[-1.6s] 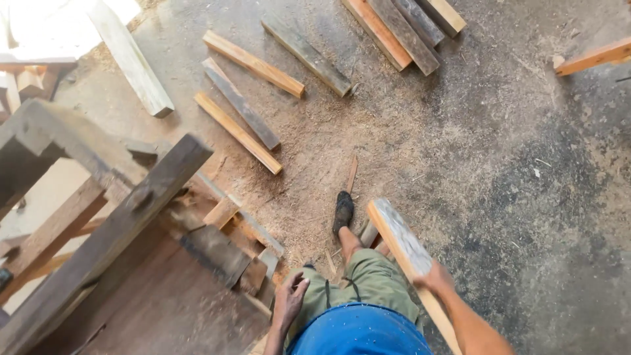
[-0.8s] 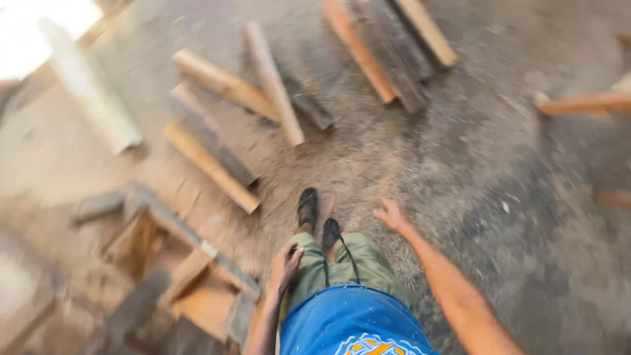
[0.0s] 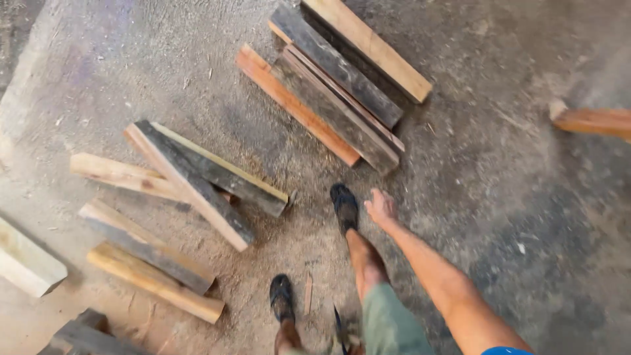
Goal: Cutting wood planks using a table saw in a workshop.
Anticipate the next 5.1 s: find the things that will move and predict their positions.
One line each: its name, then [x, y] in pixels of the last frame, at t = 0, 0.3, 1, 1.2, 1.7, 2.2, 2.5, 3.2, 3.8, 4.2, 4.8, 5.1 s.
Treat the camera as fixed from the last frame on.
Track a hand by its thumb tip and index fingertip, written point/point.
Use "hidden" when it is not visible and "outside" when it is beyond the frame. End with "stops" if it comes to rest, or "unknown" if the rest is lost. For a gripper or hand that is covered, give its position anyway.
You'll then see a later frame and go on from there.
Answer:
thick yellow plank with weathered side: [335, 113] [332, 110] [359, 160] [374, 209] outside outside outside outside outside outside outside outside
right hand: [366, 202]/[373, 192] [346, 152]/[360, 122] [373, 169]/[363, 179] [392, 201]/[376, 213] outside outside outside outside outside unknown

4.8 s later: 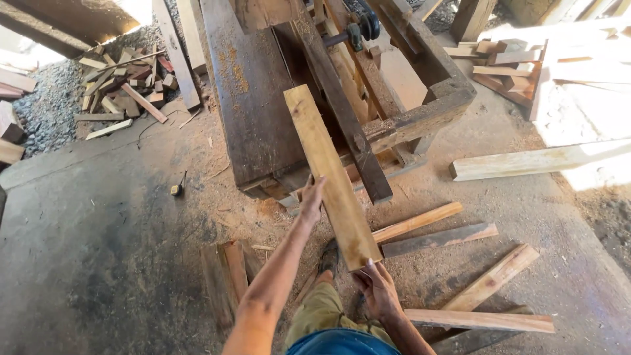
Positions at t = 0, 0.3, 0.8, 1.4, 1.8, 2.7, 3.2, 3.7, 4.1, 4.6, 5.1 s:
thick yellow plank with weathered side: [331, 177] [334, 166] [327, 151] [326, 144] [324, 141] [324, 132] [322, 128] [321, 123] [319, 118] [318, 114] [319, 110]
left hand: [323, 173]/[317, 171] [329, 147]/[309, 145] [318, 134]/[303, 134] [318, 127]/[304, 126] [317, 125]/[302, 125] [316, 116]/[300, 117] [314, 112]/[299, 114] [313, 106]/[298, 108] [311, 102]/[296, 105] [310, 99]/[295, 102] [309, 94]/[296, 97]
right hand: [370, 261]/[361, 256] [366, 249]/[364, 246] [357, 232]/[357, 230] [356, 225]/[355, 222] [354, 222]/[354, 220] [352, 208]/[353, 208] [350, 202]/[348, 206] [347, 197]/[347, 201] [346, 193]/[346, 201] [346, 185]/[344, 191] [342, 184]/[344, 190]

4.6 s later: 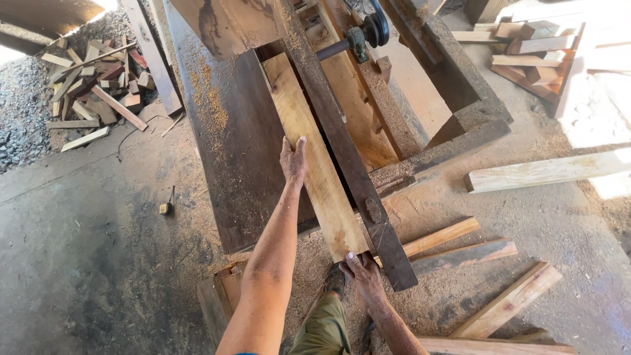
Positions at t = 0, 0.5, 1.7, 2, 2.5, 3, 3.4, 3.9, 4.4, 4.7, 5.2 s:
thick yellow plank with weathered side: [314, 158] [314, 151] [300, 134] [299, 135] [294, 127] [292, 120] [290, 114] [287, 109] [304, 133] [310, 141] [310, 139]
left hand: [303, 137]/[284, 136] [301, 131]/[286, 129] [332, 202]/[312, 196] [331, 201]/[312, 195] [327, 193]/[309, 188] [324, 184]/[306, 179] [322, 178]/[303, 173] [318, 170]/[300, 166] [319, 164]/[301, 157] [318, 157]/[298, 154] [315, 150]/[296, 147]
right hand: [352, 254]/[349, 251] [347, 248]/[348, 246] [355, 229]/[342, 206] [352, 226]/[338, 203] [346, 222]/[336, 196] [342, 212]/[332, 188] [344, 202]/[329, 181] [345, 191]/[326, 174] [347, 187]/[329, 169] [345, 178]/[325, 163] [345, 170]/[321, 156]

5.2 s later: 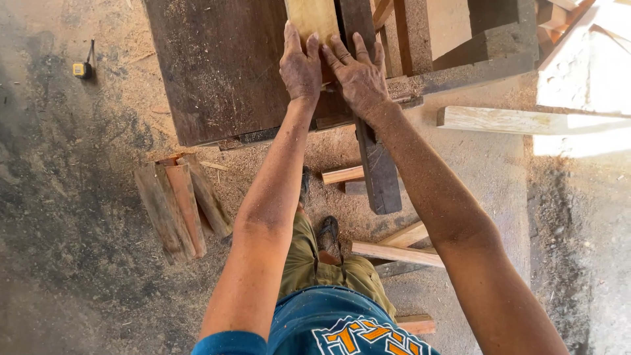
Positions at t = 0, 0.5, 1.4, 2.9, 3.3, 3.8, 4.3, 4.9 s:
thick yellow plank with weathered side: [312, 16] outside outside outside outside outside outside outside
left hand: [314, 34]/[287, 23] [313, 22]/[286, 9] [314, 68]/[294, 41] [310, 47]/[295, 31] [306, 37]/[293, 23] [304, 21]/[290, 8] [304, 15]/[291, 5] outside
right hand: [347, 73]/[323, 46] [342, 71]/[323, 35] [334, 66]/[325, 25] [327, 52]/[316, 14] [324, 41]/[312, 3] [324, 29]/outside [322, 23]/outside [320, 10]/outside

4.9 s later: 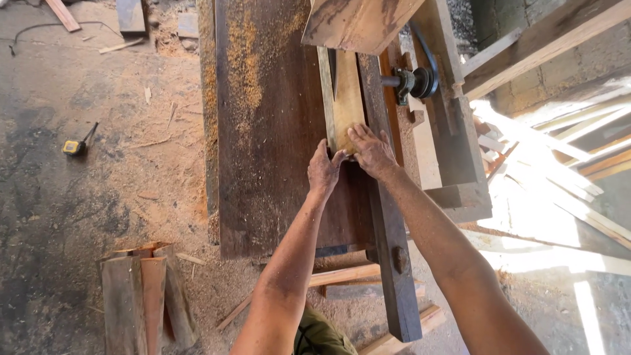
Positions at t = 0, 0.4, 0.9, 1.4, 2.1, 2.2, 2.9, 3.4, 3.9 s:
thick yellow plank with weathered side: [345, 85] [345, 82] [343, 88] [342, 84] [343, 68] [343, 67] [343, 60] [340, 55] outside
left hand: [346, 149]/[325, 139] [347, 142]/[322, 134] [253, 188]/[232, 175] [254, 185]/[227, 173] [253, 183]/[227, 172] [253, 184]/[227, 173] [254, 183]/[227, 172] [255, 185]/[228, 172] [256, 192]/[230, 174]
right hand: [355, 157]/[349, 130] [356, 148]/[350, 121] [351, 142]/[346, 115] [351, 133]/[346, 106] [350, 124]/[345, 96] [349, 123]/[345, 95] [348, 115]/[345, 93] [343, 110]/[343, 88] [346, 86]/[361, 44]

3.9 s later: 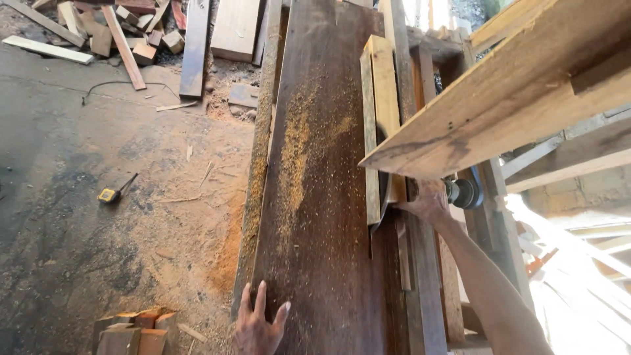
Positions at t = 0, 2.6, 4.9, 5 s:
thick yellow plank with weathered side: [386, 113] [374, 51] outside outside
thin yellow offcut strip: [370, 136] [301, 90] hidden hidden
right hand: [391, 202]/[410, 164] [272, 71]/[298, 65] outside outside

